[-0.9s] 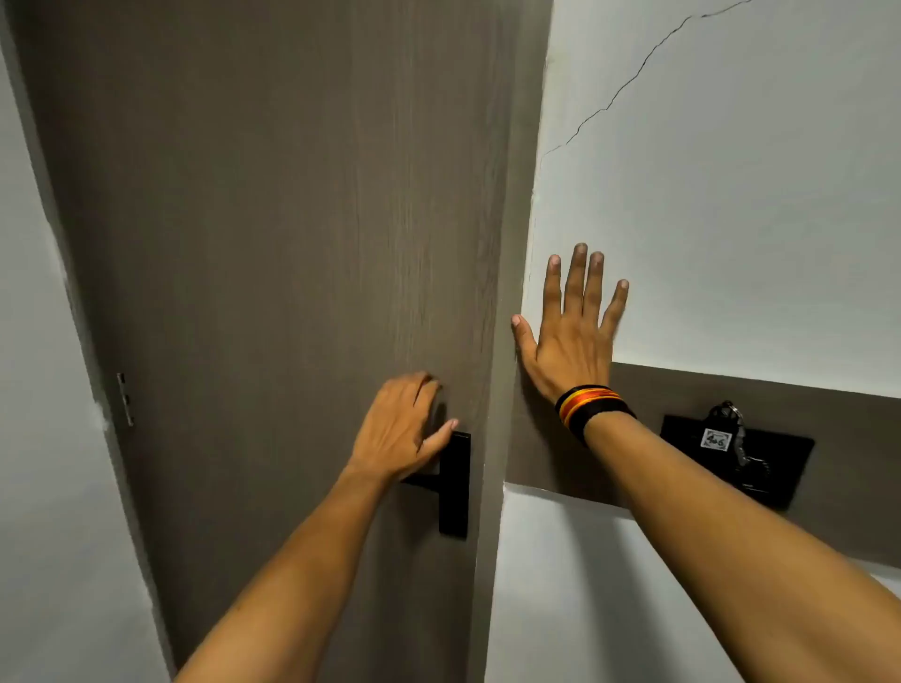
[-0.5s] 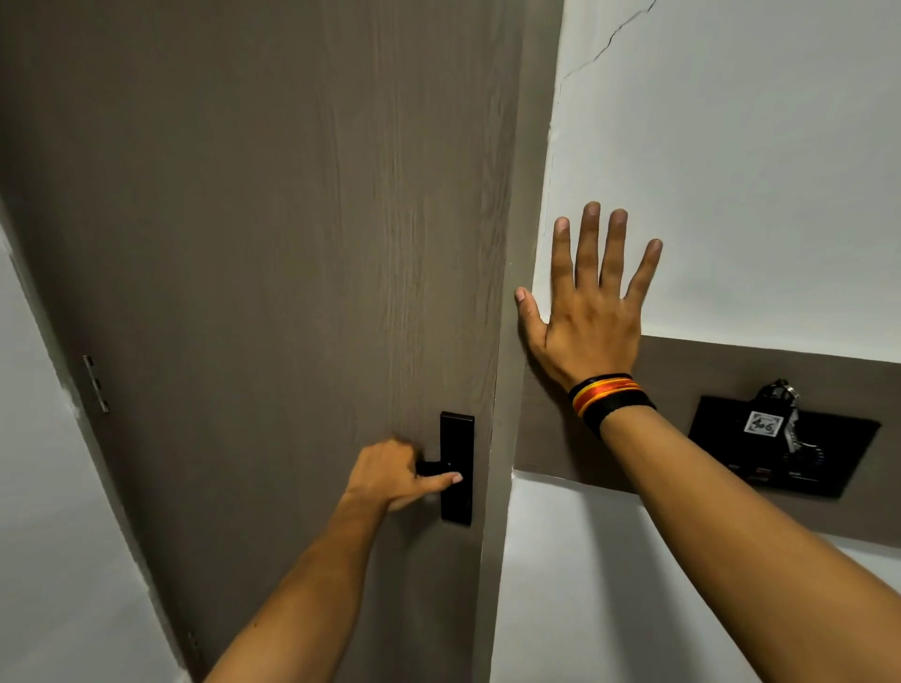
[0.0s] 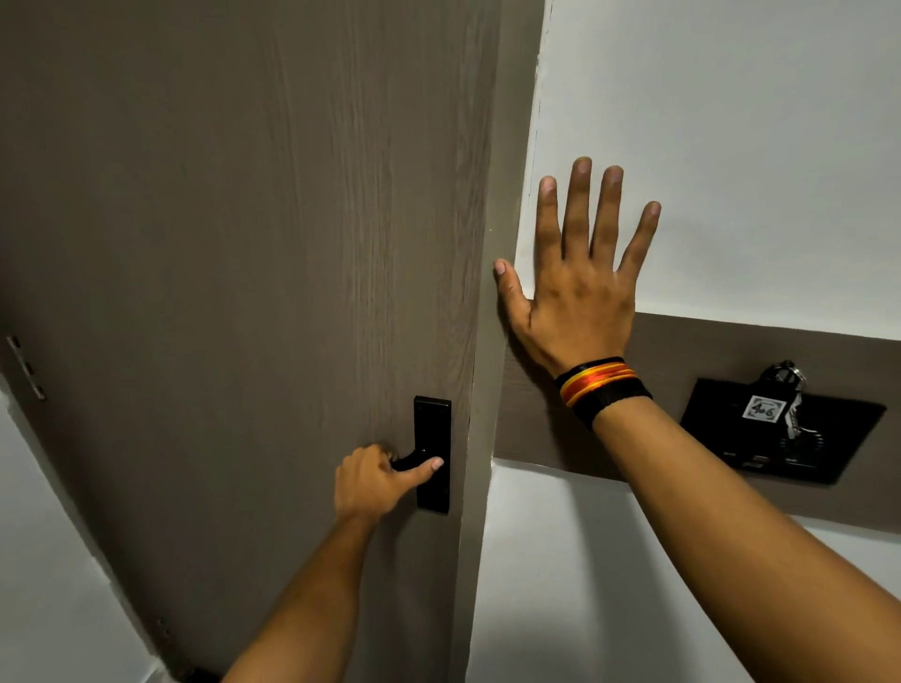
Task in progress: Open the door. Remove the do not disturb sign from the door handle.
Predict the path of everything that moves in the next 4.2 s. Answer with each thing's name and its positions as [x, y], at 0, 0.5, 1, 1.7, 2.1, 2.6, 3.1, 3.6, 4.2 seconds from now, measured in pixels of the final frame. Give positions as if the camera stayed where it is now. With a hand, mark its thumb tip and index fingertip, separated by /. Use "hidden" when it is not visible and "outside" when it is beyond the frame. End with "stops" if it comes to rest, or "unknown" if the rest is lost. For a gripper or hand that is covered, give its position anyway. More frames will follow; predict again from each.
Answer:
brown wooden door with black lever handle: [260, 303] [260, 321] [235, 339] [101, 433] outside outside outside outside [156, 424]
white do not disturb sign: hidden hidden hidden outside outside outside outside [361, 599] [560, 603]
left hand: [434, 460]/[382, 480] [432, 466]/[396, 496] [406, 522]/[334, 534] outside outside outside outside outside [317, 642]/[225, 663]
right hand: [503, 255]/[561, 175] [505, 255]/[556, 178] [523, 366]/[531, 315] outside/[326, 679] outside outside [164, 600]/[132, 499] [422, 518]/[418, 507] [555, 528]/[592, 515]

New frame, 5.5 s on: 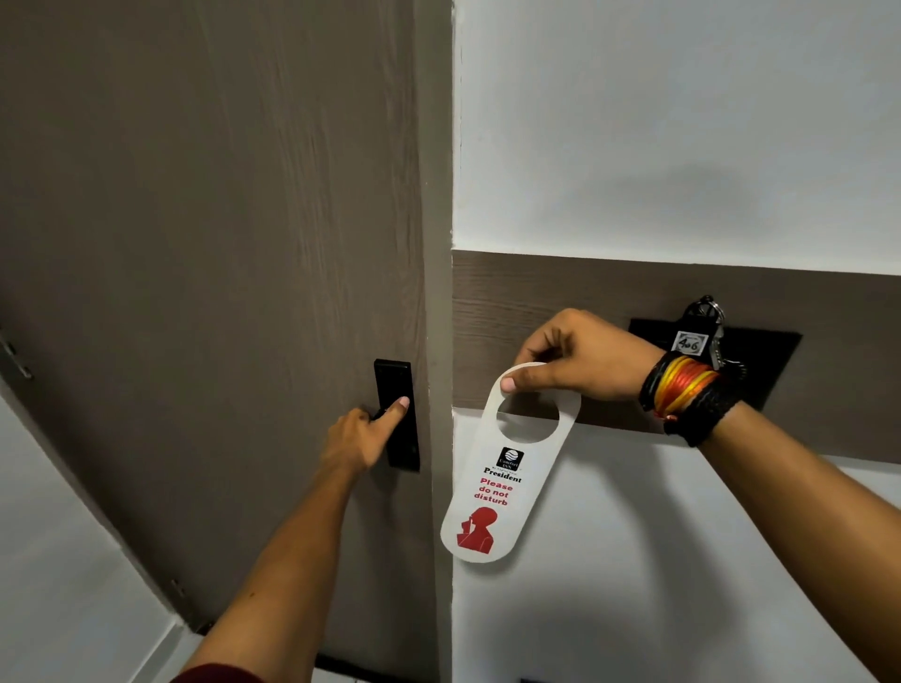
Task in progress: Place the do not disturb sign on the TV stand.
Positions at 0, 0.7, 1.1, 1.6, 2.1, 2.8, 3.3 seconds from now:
brown wooden door with black lever handle: [232, 289] [245, 282] [216, 297] [216, 297] [216, 297] hidden hidden
white do not disturb sign: [508, 465] [517, 443] [507, 441] [488, 455] [691, 514] outside outside
left hand: [405, 399]/[375, 432] [414, 400]/[366, 434] [411, 401]/[370, 405] [450, 451]/[457, 455] [643, 498]/[655, 509] outside outside
right hand: [501, 385]/[509, 386] [510, 369]/[519, 375] [506, 364]/[517, 370] [508, 345]/[508, 334] [737, 553]/[727, 553] outside outside

